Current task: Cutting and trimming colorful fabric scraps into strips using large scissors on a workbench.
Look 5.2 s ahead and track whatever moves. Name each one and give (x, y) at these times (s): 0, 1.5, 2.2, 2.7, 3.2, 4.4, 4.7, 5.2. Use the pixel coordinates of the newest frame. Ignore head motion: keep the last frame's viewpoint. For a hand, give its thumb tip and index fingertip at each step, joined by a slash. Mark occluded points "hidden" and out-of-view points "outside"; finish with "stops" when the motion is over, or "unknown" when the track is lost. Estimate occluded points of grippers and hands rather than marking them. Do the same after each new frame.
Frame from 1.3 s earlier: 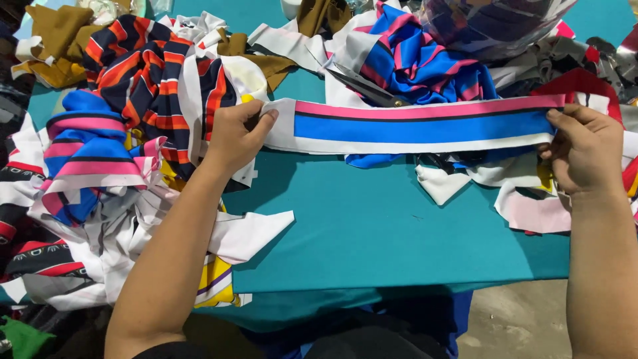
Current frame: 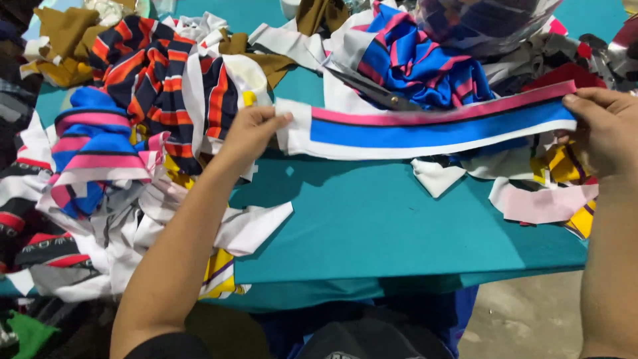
pink, blue and white fabric strip: (429, 130) (354, 142) (357, 142) (357, 110) (353, 110) (355, 142) (359, 142) (353, 143)
left hand: (292, 116)/(286, 130) (308, 135)/(306, 146) (306, 130)/(303, 139) (294, 116)/(302, 113) (289, 115)/(294, 107) (315, 173)/(319, 149) (317, 173)/(317, 165) (307, 154)/(309, 137)
right hand: (565, 96)/(564, 98) (419, 110)/(412, 77) (403, 127)/(414, 122) (425, 98)/(428, 94) (421, 100)/(419, 92) (410, 129)/(405, 106) stops

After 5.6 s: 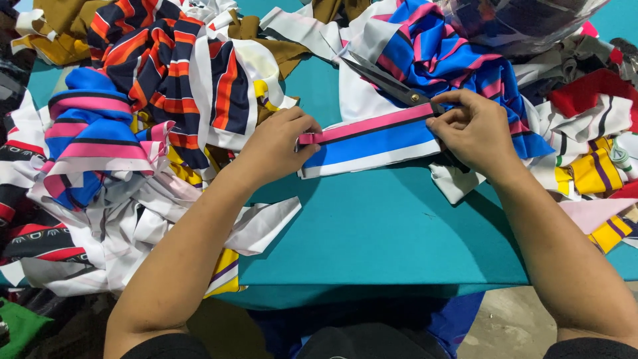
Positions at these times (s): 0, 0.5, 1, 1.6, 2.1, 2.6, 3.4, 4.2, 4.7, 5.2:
pink, blue and white fabric strip: (369, 142) (371, 142) (369, 143) (412, 135) (386, 138) (389, 138) (370, 146) (368, 158) (376, 152) (376, 150)
left hand: (311, 150)/(318, 136) (310, 131)/(321, 121) (297, 139)/(308, 128) (395, 146)/(413, 134) (386, 134)/(385, 115) (381, 139)/(379, 128) (336, 148)/(333, 140) (373, 129)/(388, 97) (393, 110)/(398, 103) (382, 121)/(390, 110)
right hand: (434, 123)/(431, 99) (436, 126)/(431, 101) (436, 123)/(436, 96) (436, 121)/(435, 98) (407, 131)/(394, 114) (406, 131)/(412, 127) (417, 132)/(414, 126) (408, 128)/(403, 118) (410, 131)/(414, 118) (405, 140)/(409, 111)

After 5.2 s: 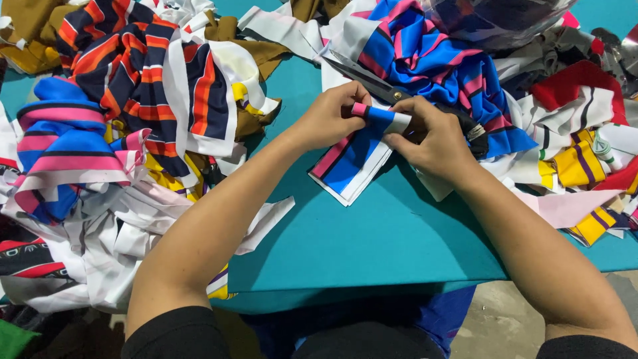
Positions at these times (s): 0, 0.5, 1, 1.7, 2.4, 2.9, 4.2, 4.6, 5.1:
pink, blue and white fabric strip: (359, 150) (358, 153) (354, 158) (366, 149) (370, 148) (375, 137) (385, 124) (388, 118) (385, 116)
left hand: (363, 120)/(370, 109) (347, 118)/(364, 106) (356, 131)/(368, 110) (368, 130)/(372, 122) (358, 146)/(366, 121) (369, 134)/(379, 111) (381, 135)/(381, 109) (382, 127)/(382, 122) (380, 120)/(387, 99)
right hand: (387, 139)/(390, 110) (389, 145)/(378, 123) (383, 152)/(371, 124) (386, 134)/(387, 114) (404, 143)/(383, 128) (382, 148)/(382, 120) (386, 144)/(385, 110) (390, 130)/(383, 122) (398, 126)/(388, 106)

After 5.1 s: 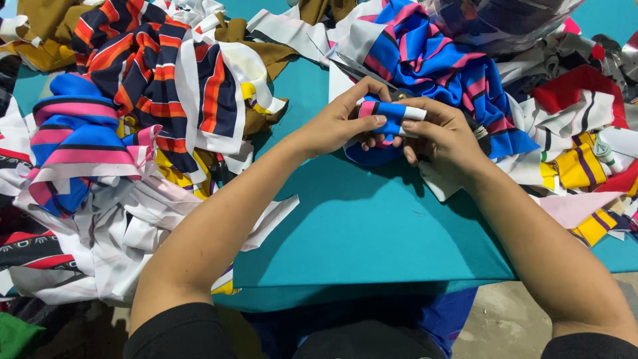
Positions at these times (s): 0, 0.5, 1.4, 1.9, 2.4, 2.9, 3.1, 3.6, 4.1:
pink, blue and white fabric strip: (391, 116) (385, 127) (455, 75) hidden hidden hidden hidden hidden hidden
left hand: (386, 119)/(394, 99) (380, 113)/(384, 109) (385, 130)/(385, 101) (378, 131)/(386, 123) (380, 129)/(383, 124) (380, 129)/(382, 129) (383, 146)/(389, 139) (387, 292)/(393, 280) (372, 298)/(358, 296)
right hand: (403, 125)/(394, 106) (409, 133)/(385, 108) (459, 90)/(469, 68) unknown

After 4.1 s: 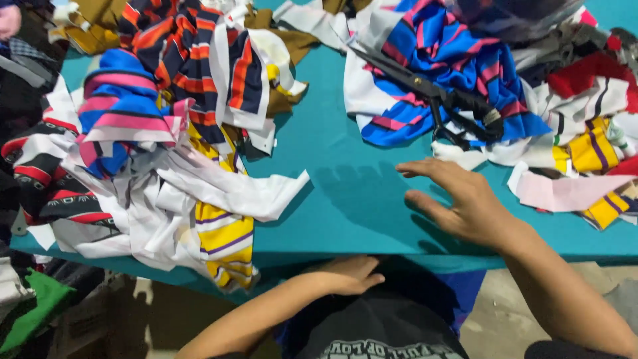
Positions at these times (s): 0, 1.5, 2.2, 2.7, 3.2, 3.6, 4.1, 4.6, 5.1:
left hand: (383, 279)/(369, 278) (385, 133)/(391, 119) (383, 132)/(389, 127) stops
right hand: (409, 199)/(400, 169) (390, 138)/(383, 101) (390, 138)/(385, 104) (391, 140)/(385, 108) stops

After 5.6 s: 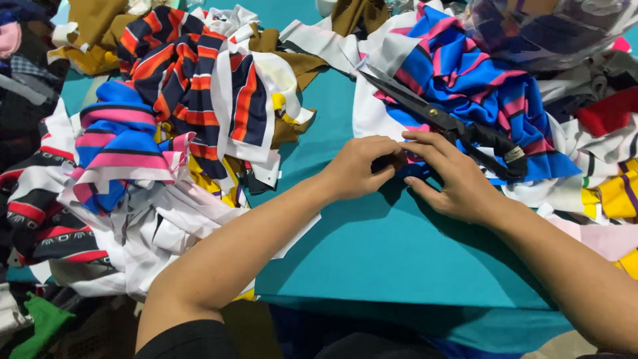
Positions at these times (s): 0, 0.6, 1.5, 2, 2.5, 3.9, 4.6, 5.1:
large black scissors: (434, 114) (434, 114) (434, 114) (433, 113) (433, 123) (517, 98) (547, 108) (568, 114)
large blue fabric with pink stripes: (467, 87) (467, 87) (467, 87) (467, 87) (450, 82) (454, 117) (458, 121) (443, 127)
left hand: (397, 166)/(405, 161) (398, 166)/(408, 158) (395, 166)/(406, 156) (421, 166)/(425, 162) (395, 157)/(413, 152) (384, 170)/(361, 177) (405, 200)/(411, 177) (351, 173)/(358, 176)
right hand: (406, 178)/(398, 145) (407, 179)/(399, 147) (408, 175)/(402, 144) (445, 148)/(459, 115) (452, 142)/(467, 119) (527, 119)/(568, 104) (554, 126)/(591, 105) (462, 206)/(454, 163)

